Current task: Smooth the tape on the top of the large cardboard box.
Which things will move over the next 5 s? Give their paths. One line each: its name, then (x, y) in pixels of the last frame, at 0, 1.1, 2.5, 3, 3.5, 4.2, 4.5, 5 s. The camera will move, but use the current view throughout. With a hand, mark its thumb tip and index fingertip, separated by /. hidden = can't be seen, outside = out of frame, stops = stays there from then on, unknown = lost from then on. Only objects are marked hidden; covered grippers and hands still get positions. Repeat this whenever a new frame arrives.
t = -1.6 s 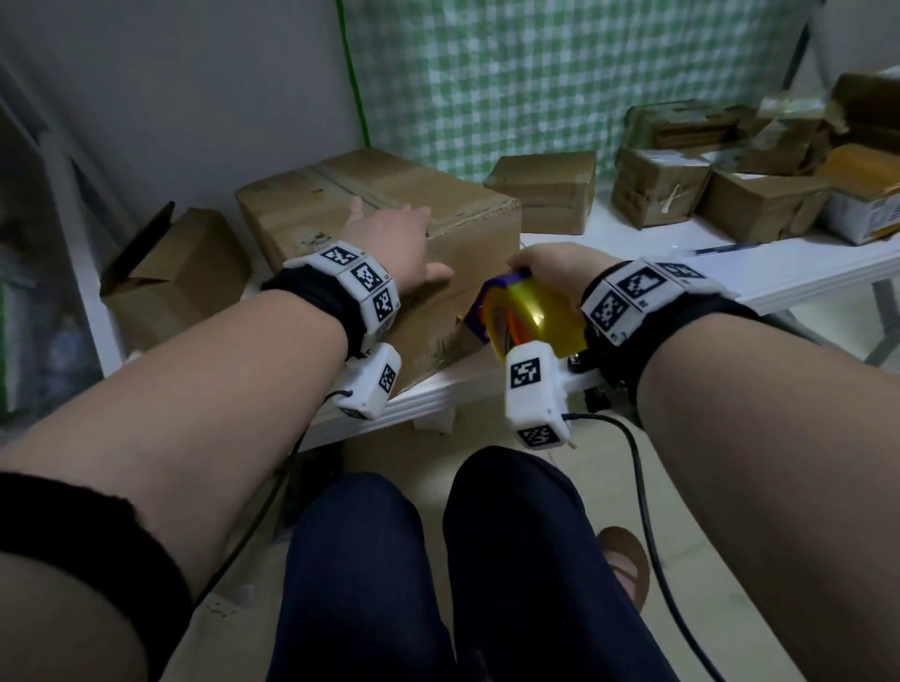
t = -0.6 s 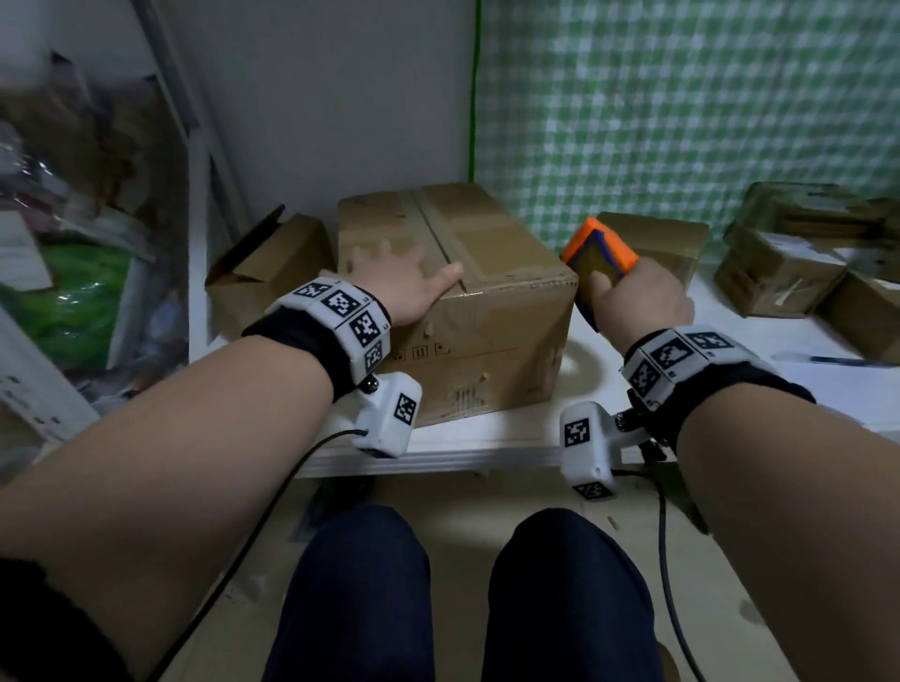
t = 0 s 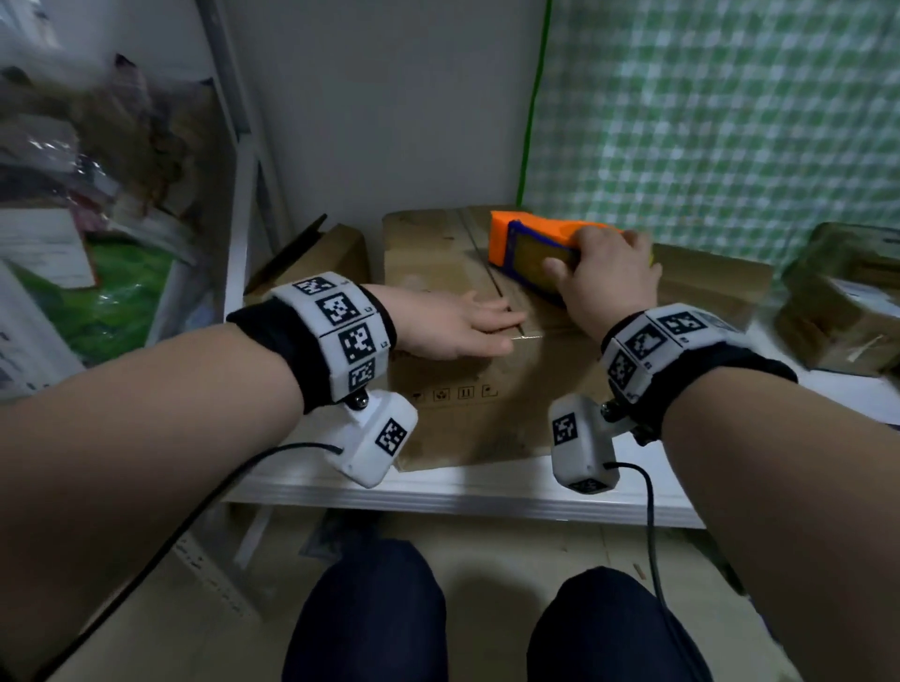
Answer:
large cardboard box: (485, 352) (572, 382) (524, 360) (526, 371) (527, 384) (562, 400) (559, 404) (559, 365)
blue and orange tape dispenser with tape roll: (541, 256) (669, 272) (630, 258) (631, 266) (631, 273) (659, 296) (667, 299) (625, 293)
left hand: (510, 342)/(517, 316) (667, 305)/(616, 327) (467, 245)/(435, 241) unknown
right hand: (549, 255)/(571, 250) (655, 270)/(724, 277) (619, 259)/(649, 247) unknown

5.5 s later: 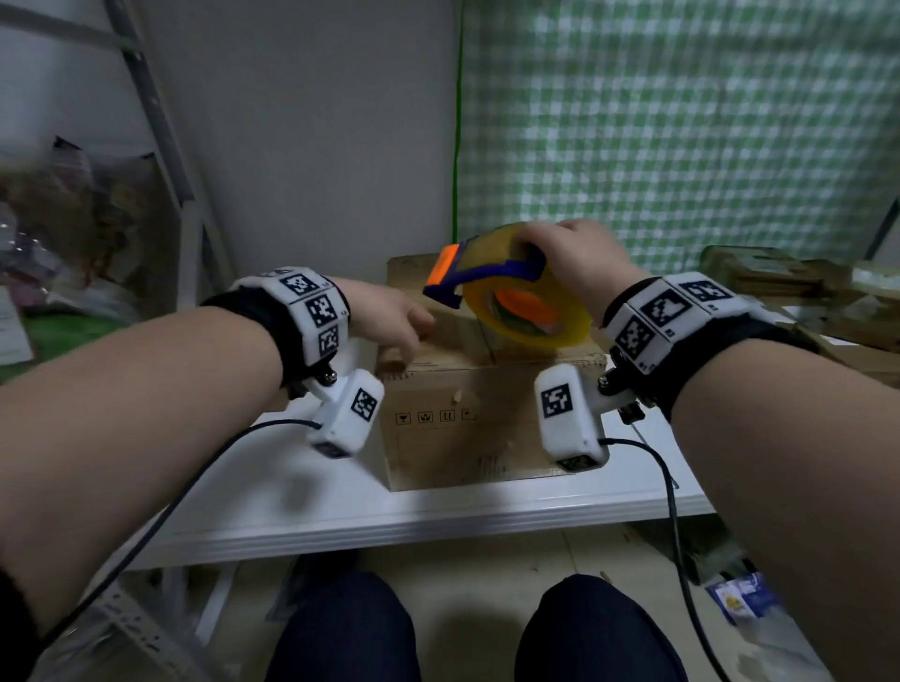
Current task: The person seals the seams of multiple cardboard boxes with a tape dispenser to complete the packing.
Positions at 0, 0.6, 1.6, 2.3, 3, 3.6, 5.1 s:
blue and orange tape dispenser with tape roll: (516, 288) (522, 296) (537, 300) (541, 300) (541, 299) (543, 298) (535, 299)
left hand: (412, 360)/(434, 326) (419, 283)/(438, 292) (462, 285)/(472, 299) (461, 291)/(475, 295) (478, 299)/(483, 286) (475, 292)/(478, 283) (447, 308)/(452, 308)
right hand: (512, 231)/(538, 261) (527, 224)/(534, 258) (556, 232)/(554, 265) (563, 233)/(558, 263) (565, 231)/(560, 259) (568, 227)/(560, 259) (552, 232)/(549, 264)

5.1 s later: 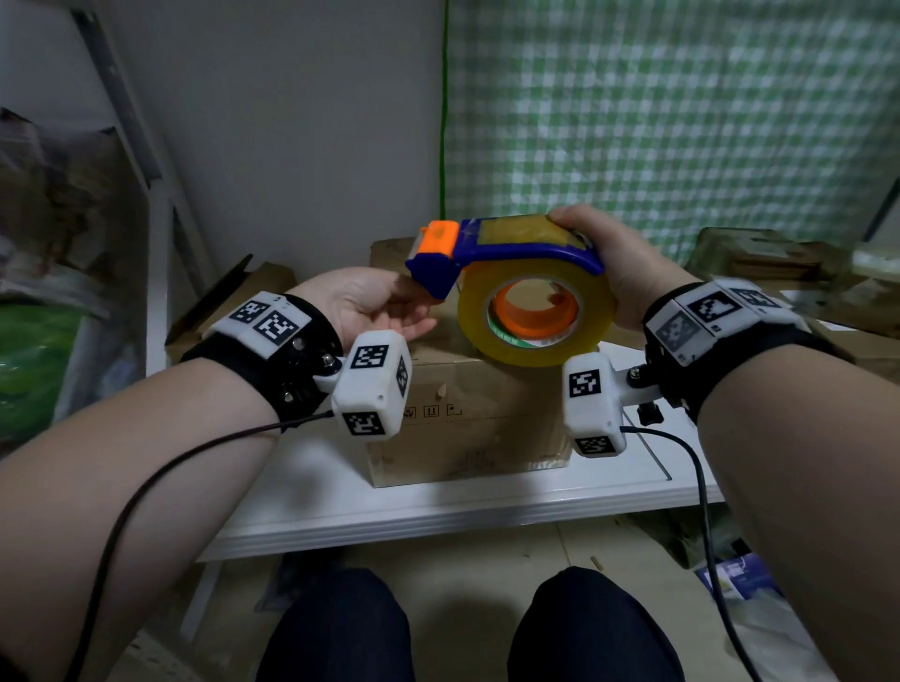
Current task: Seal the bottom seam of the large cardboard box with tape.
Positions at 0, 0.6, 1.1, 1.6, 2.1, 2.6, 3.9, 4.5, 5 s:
blue and orange tape dispenser with tape roll: (523, 287) (496, 290) (519, 304) (485, 303) (516, 305) (475, 310) (442, 325) stops
left hand: (430, 296)/(435, 297) (372, 293)/(376, 290) (345, 313)/(349, 321) (317, 305)/(319, 312) (299, 305)/(295, 303) (292, 314)/(290, 329) (328, 368)/(332, 386) (319, 348)/(343, 362) (313, 338)/(362, 371)
right hand: (542, 213)/(538, 248) (477, 222)/(485, 260) (483, 236)/(502, 264) (440, 238)/(470, 262) (470, 236)/(499, 272) (420, 254)/(466, 269) (409, 279)/(433, 266) (403, 278)/(441, 272) (400, 282)/(441, 271)

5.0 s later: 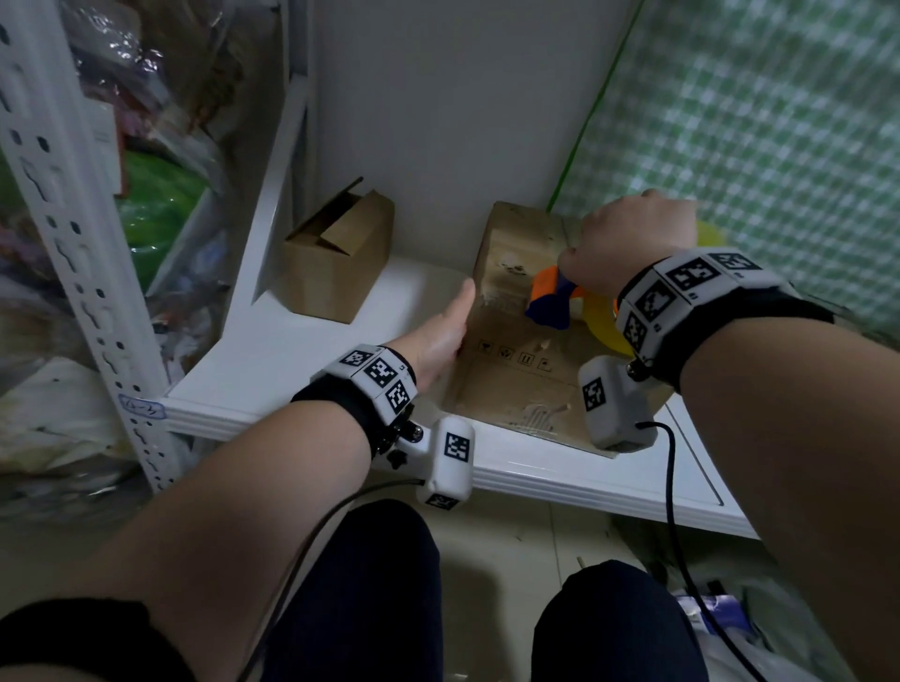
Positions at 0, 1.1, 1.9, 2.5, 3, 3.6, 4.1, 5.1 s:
blue and orange tape dispenser with tape roll: (591, 302) (687, 299) (760, 329) (729, 320) (725, 320) (781, 376) (769, 398) (767, 457)
left hand: (473, 275)/(475, 321) (497, 312)/(505, 295) (496, 316)/(532, 276) (543, 335)/(571, 307) (516, 326)/(533, 293) (533, 327)/(545, 286) (602, 379)/(634, 302) (638, 337)/(600, 290)
right hand: (572, 248)/(608, 249) (703, 267)/(639, 208) (746, 276)/(687, 244) (726, 277)/(665, 243) (727, 282)/(671, 235) (753, 348)/(728, 291) (758, 388)/(742, 314) (746, 451)/(742, 380)

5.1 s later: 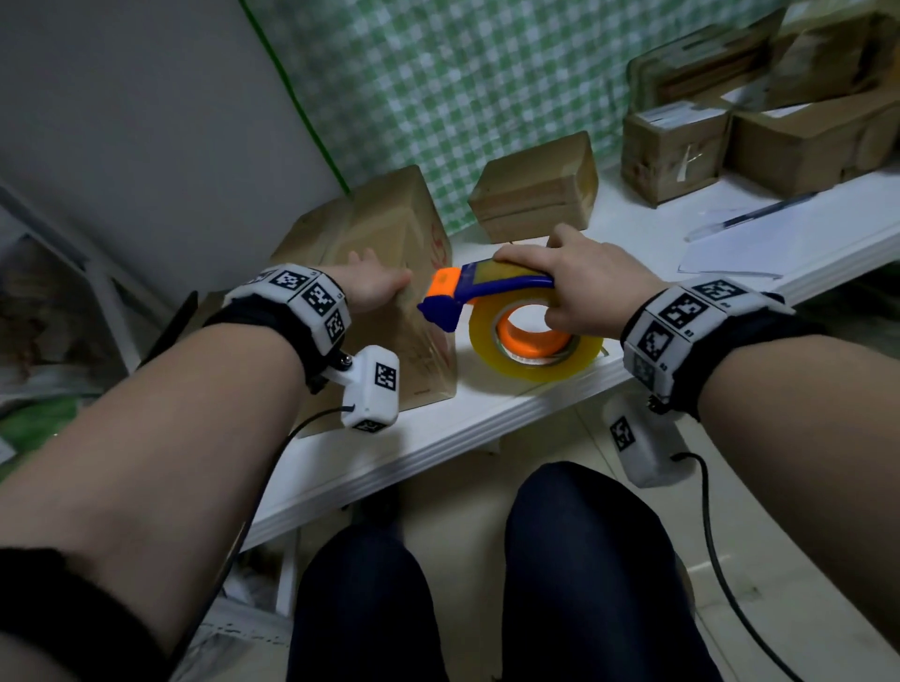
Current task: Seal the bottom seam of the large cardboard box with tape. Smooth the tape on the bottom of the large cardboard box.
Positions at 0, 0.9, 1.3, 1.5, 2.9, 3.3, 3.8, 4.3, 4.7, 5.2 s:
blue and orange tape dispenser with tape roll: (523, 318) (504, 315) (521, 305) (493, 283) (461, 347) stops
left hand: (406, 274)/(362, 254) (414, 307)/(372, 289) (417, 301)/(384, 280) (418, 299)/(378, 270) (370, 288)/(381, 272) (373, 289)/(383, 284) (306, 328)/(317, 289) (262, 340)/(263, 318) (210, 365)/(234, 331) (254, 398)/(247, 319)
right hand: (548, 309)/(495, 249) (524, 280)/(469, 267) (521, 280)/(500, 262) (497, 289)/(501, 256) (398, 321)/(405, 289) (387, 322)/(405, 288) (376, 299)/(402, 270) (354, 312)/(371, 273) (261, 351)/(277, 326) (244, 332)/(280, 321)

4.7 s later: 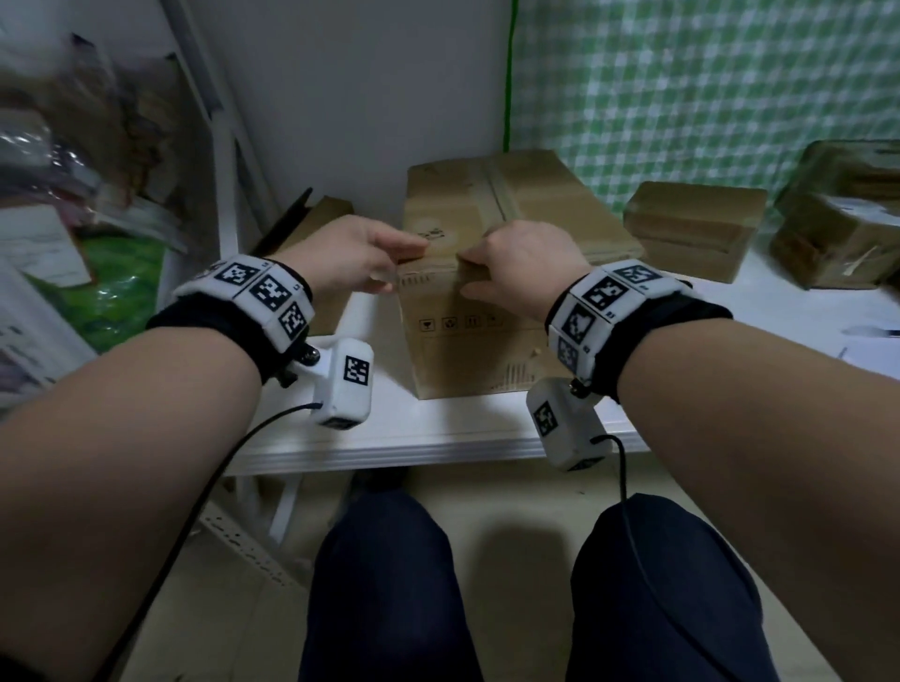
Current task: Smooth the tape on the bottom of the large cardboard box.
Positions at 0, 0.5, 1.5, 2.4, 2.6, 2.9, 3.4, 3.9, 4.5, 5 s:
left hand: (393, 273)/(435, 249) (411, 324)/(429, 241) (425, 298)/(431, 239) (424, 276)/(436, 249) (434, 235)/(427, 258) (468, 246)/(427, 251) (467, 268)/(448, 251) (462, 280)/(455, 253) (420, 304)/(413, 234) (541, 255)/(506, 226)
right hand: (457, 280)/(468, 261) (451, 254)/(471, 257) (447, 254)/(470, 260) (445, 280)/(463, 261) (440, 259)/(486, 266) (461, 243)/(476, 239) (468, 273)/(468, 237) (466, 282)/(467, 238) (521, 225)/(538, 233) (538, 255)/(527, 235)

